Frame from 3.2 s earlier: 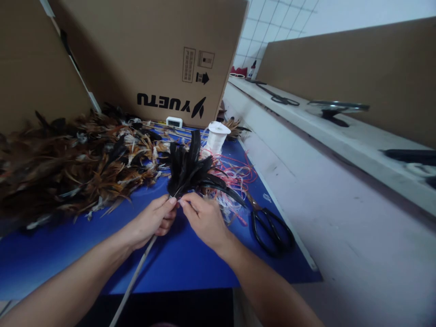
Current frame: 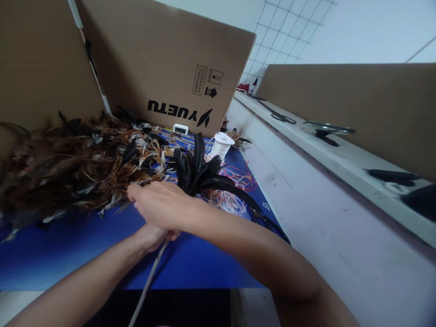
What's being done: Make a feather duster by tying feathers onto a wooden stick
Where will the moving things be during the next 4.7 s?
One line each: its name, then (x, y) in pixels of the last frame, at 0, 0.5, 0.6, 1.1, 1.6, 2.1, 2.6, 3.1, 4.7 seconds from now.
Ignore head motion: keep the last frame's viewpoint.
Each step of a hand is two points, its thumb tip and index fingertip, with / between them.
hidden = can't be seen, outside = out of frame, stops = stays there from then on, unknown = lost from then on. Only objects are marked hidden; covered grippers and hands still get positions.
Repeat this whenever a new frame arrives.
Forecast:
wooden stick with black feathers: (181, 202) (193, 217) (193, 219) (189, 211) (186, 206) (187, 206) (187, 207) (191, 204) (188, 207)
translucent white ribbon: hidden (173, 208) (176, 210) (193, 219) (189, 216) (188, 214) (186, 209) (190, 204) (186, 210)
left hand: (186, 209)/(176, 222) (192, 215)/(187, 230) (192, 218)/(188, 234) (188, 210)/(187, 223) (188, 203)/(183, 213) (190, 202)/(183, 214) (189, 210)/(186, 214) (192, 207)/(189, 210) (184, 202)/(183, 208)
right hand: (139, 205)/(135, 204) (194, 207)/(191, 209) unknown

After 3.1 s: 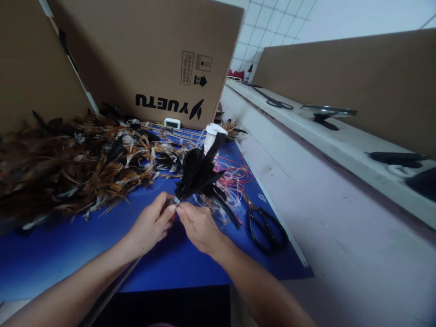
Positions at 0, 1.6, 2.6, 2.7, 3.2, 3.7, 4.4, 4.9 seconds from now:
wooden stick with black feathers: (177, 201) (173, 204) (175, 211) stops
translucent white ribbon: (176, 202) (172, 208) (175, 217) (174, 217) (177, 219) (176, 218) stops
left hand: (177, 204)/(176, 207) (168, 199)/(168, 206) (174, 209)/(176, 213) (173, 210)/(176, 214) (178, 210)/(177, 214) (178, 213)/(173, 213) (177, 214)/(177, 217) (176, 211)/(174, 214)
right hand: (180, 209)/(179, 220) (176, 200)/(185, 213) (181, 218)/(182, 226) (183, 219)/(182, 228) (186, 217)/(188, 230) (186, 219)/(184, 229) (183, 216)/(180, 214) (181, 212)/(177, 219)

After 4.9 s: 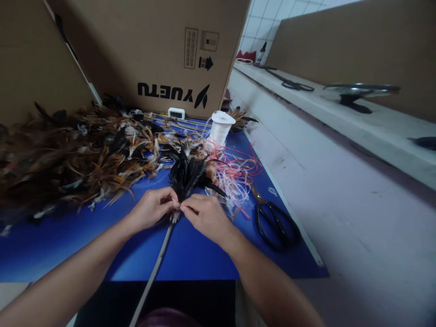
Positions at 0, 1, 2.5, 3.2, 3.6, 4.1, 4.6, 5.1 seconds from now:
right hand: (183, 205)/(180, 212) (186, 205)/(180, 198) (192, 203)/(188, 199) (198, 206)/(190, 203) (194, 205)/(187, 204) (193, 205)/(185, 204) (191, 205)/(184, 205) (194, 207)/(188, 204)

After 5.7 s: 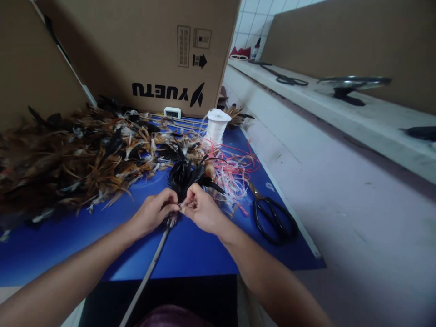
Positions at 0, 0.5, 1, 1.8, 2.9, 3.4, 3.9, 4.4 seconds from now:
right hand: (183, 209)/(188, 201) (183, 210)/(188, 199) (186, 209)/(188, 200) (183, 206)/(178, 202) (180, 209)/(176, 212) (182, 213)/(178, 217) (180, 209)/(175, 212) (181, 205)/(173, 205)

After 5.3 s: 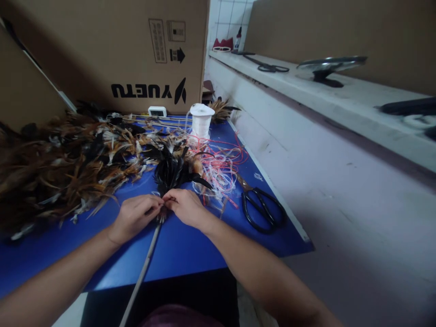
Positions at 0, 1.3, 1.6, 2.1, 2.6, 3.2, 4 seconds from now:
wooden stick with black feathers: (163, 204) (163, 205) (162, 203) (162, 198) (165, 187) (166, 190) (173, 194)
translucent white ribbon: (163, 203) (163, 206) (161, 204) (160, 194) (163, 187) (166, 188) (173, 195)
left hand: (159, 207)/(156, 213) (157, 204)/(158, 203) (151, 196)/(152, 194) (150, 195)/(152, 193) (160, 213)/(167, 222) (163, 221)/(167, 227) (173, 227)/(169, 231)
right hand: (168, 203)/(161, 202) (173, 204)/(168, 206) (170, 198)/(169, 193) (159, 197)/(172, 181) (163, 192)/(164, 179) (166, 189)/(159, 183) (171, 180)/(177, 193)

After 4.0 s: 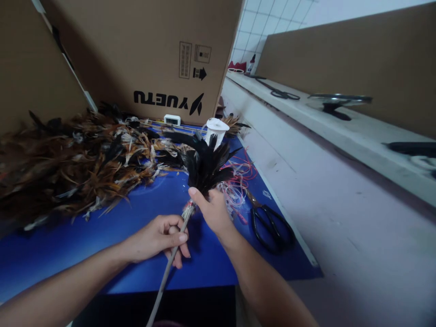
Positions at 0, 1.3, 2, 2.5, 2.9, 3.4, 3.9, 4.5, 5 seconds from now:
wooden stick with black feathers: (191, 203) (165, 170) (149, 159) (173, 182) (181, 199) (173, 188) (156, 166) (163, 168) (173, 186)
translucent white ribbon: (191, 203) (169, 166) (151, 152) (176, 177) (185, 194) (177, 182) (159, 159) (167, 163) (175, 187)
left hand: (190, 236)/(184, 239) (167, 209)/(178, 210) (150, 191)/(161, 178) (154, 221)/(172, 215) (151, 239)/(174, 235) (152, 226)/(171, 221) (149, 190)/(158, 191) (157, 190)/(164, 185) (166, 198)/(174, 188)
right hand: (192, 188)/(194, 201) (181, 197)/(175, 210) (173, 208)/(173, 210) (145, 203)/(139, 202) (93, 194)/(80, 182) (138, 179)/(135, 181) (180, 192)/(171, 190) (184, 183)/(179, 185) (182, 183)/(169, 183)

